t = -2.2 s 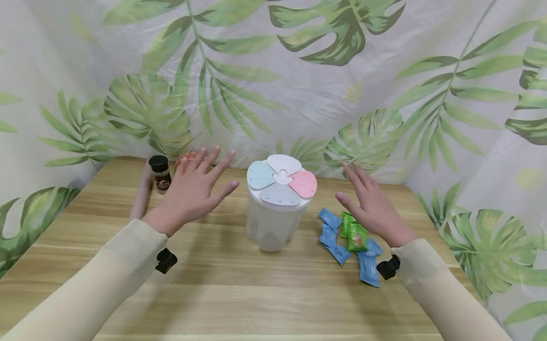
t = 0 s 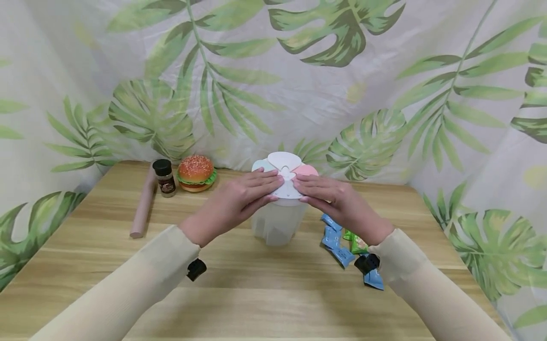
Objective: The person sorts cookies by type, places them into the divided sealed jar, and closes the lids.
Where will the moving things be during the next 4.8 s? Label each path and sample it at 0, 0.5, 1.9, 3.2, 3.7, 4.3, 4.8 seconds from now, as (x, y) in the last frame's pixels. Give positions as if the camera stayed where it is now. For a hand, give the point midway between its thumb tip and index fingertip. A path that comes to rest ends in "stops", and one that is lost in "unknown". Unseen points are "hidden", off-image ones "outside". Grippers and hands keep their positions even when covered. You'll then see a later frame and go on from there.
blue cookie packet: (330, 222) (330, 222) (330, 222) (330, 222) (330, 222) (332, 218) (338, 210)
left hand: (269, 191) (269, 191) (271, 183) stops
right hand: (291, 195) (290, 194) (290, 173) (316, 185) (317, 211) (317, 212) (321, 203)

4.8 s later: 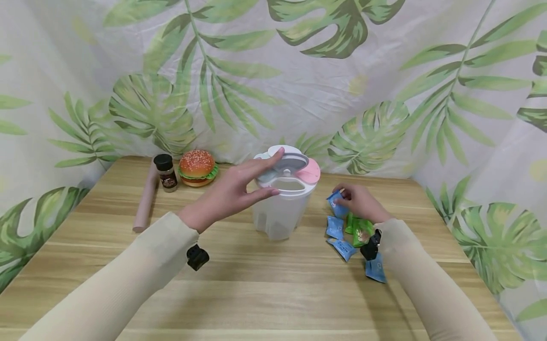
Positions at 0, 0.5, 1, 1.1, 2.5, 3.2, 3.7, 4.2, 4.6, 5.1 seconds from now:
blue cookie packet: (338, 204) (344, 167) (321, 158) (315, 161) (277, 230) stops
right hand: (322, 197) (336, 159) (318, 149) (312, 153) (282, 190) (296, 183) (317, 197) (324, 220) (321, 221) (319, 218)

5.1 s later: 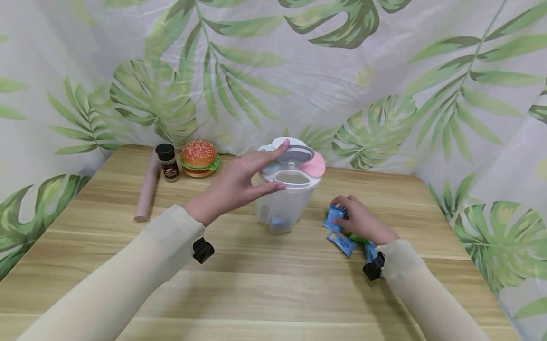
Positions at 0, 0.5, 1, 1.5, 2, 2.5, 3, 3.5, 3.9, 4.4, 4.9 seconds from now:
blue cookie packet: (335, 219) (341, 197) (353, 157) (309, 160) (296, 174) (292, 182) hidden hidden hidden hidden hidden
right hand: (321, 212) (328, 191) (341, 152) (303, 157) (286, 174) (286, 180) (286, 181) (293, 183) (318, 195) (326, 228) (325, 233)

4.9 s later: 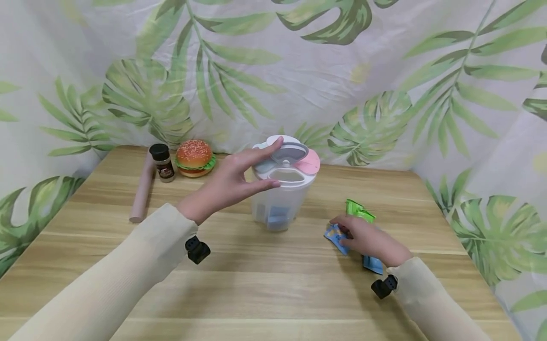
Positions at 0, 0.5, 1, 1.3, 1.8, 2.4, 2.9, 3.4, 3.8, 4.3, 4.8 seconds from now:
blue cookie packet: (337, 238) (337, 242) (337, 237) (338, 218) (336, 173) (294, 162) (286, 172) (277, 211) (277, 211) hidden hidden
right hand: (322, 231) (323, 236) (323, 230) (327, 210) (331, 167) (292, 159) (282, 176) (282, 186) (283, 183) (314, 189) (352, 228)

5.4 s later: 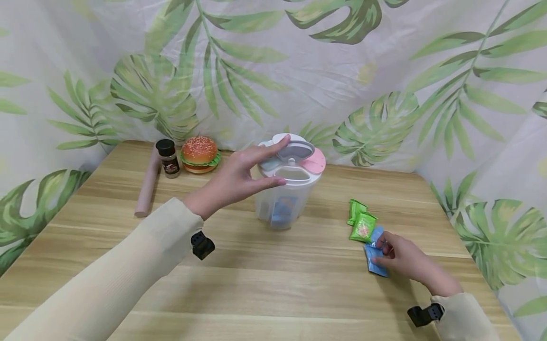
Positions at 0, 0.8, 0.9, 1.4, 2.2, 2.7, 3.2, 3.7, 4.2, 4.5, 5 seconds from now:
blue cookie packet: (376, 260) (379, 267) (378, 266) (369, 227) (313, 161) (293, 171) (292, 195) hidden hidden hidden hidden
right hand: (362, 254) (365, 259) (363, 258) (359, 219) (312, 159) (286, 174) (287, 183) (287, 184) (299, 178) (326, 185) (361, 210)

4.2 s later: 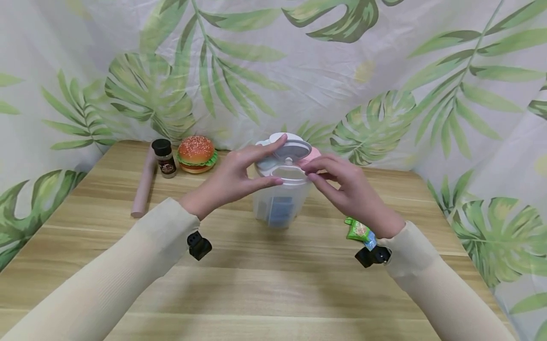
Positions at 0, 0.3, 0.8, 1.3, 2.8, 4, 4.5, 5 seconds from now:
blue cookie packet: (371, 242) (371, 242) (371, 242) (377, 237) (388, 198) (293, 160) (285, 173) hidden
right hand: (296, 177) (323, 185) (358, 209) (366, 231) (382, 193) (290, 159) (280, 175) (282, 184)

